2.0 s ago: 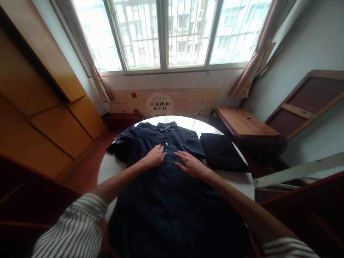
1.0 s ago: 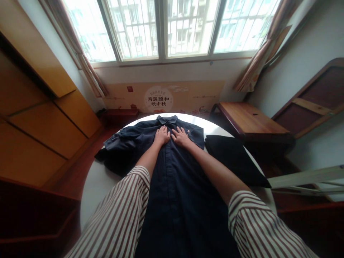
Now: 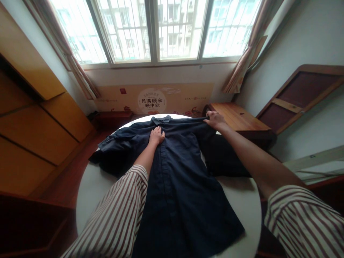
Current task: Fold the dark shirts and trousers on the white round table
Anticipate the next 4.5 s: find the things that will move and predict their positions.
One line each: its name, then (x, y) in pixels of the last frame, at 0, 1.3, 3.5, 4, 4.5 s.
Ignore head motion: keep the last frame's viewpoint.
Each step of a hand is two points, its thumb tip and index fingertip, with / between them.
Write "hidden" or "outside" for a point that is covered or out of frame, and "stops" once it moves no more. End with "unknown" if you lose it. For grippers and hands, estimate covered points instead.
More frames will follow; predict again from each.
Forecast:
navy short-sleeved button-up shirt: (168, 171) (167, 173) stops
left hand: (164, 132)/(161, 128) (162, 132)/(161, 128) (111, 127)/(109, 127) (113, 127)/(111, 129) unknown
right hand: (204, 120)/(206, 116) (212, 221)/(204, 203) (159, 242)/(149, 202) outside outside

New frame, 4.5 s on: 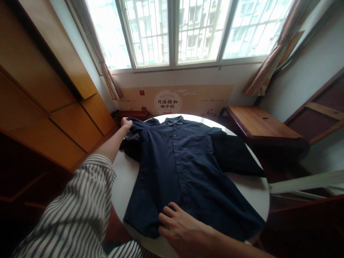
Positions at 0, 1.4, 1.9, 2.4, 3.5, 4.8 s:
right hand: (166, 244)/(166, 238) (243, 214)/(237, 201) (218, 132)/(220, 132) (212, 128)/(216, 124) (195, 124)/(197, 124) (153, 209)/(161, 188)

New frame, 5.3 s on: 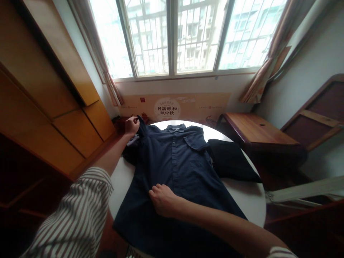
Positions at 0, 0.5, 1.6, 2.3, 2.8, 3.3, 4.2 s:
left hand: (139, 121)/(139, 120) (152, 124)/(151, 127) (152, 127)/(150, 127) (152, 128)/(151, 126) (152, 126)/(150, 125) (151, 125)/(150, 125) (117, 212)/(129, 205)
right hand: (154, 204)/(152, 199) (150, 202)/(151, 198) (163, 171)/(166, 174) (185, 126)/(188, 128) (189, 123)/(187, 123) (182, 141)/(181, 144) (246, 243)/(226, 221)

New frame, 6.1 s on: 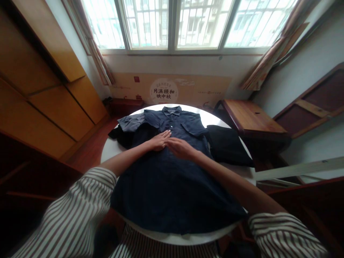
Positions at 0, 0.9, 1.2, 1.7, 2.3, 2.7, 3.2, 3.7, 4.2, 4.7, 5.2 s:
left hand: (170, 142)/(172, 135) (175, 142)/(176, 135) (180, 145)/(181, 136) (178, 145)/(180, 137) unknown
right hand: (164, 149)/(160, 149) (203, 239)/(183, 214) (189, 171)/(185, 158) (230, 177)/(227, 176) (215, 180)/(212, 178) (213, 174)/(212, 164) (210, 157)/(206, 154) (214, 146)/(214, 142) (212, 139)/(211, 133) (195, 182)/(192, 165) (209, 194)/(203, 185)

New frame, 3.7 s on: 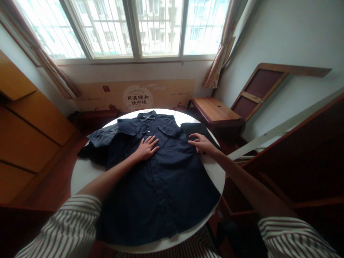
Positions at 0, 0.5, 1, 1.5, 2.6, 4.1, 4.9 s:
right hand: (188, 141)/(188, 138) (186, 136)/(184, 131) (178, 179)/(173, 164) (190, 186)/(184, 180) (177, 180)/(179, 164) (131, 175)/(130, 177) (156, 173)/(154, 156)

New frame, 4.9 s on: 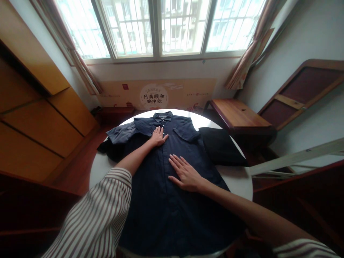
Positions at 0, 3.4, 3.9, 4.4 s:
right hand: (169, 179)/(168, 160) (129, 111)/(128, 110) (171, 157)/(164, 155) (222, 235)/(212, 204)

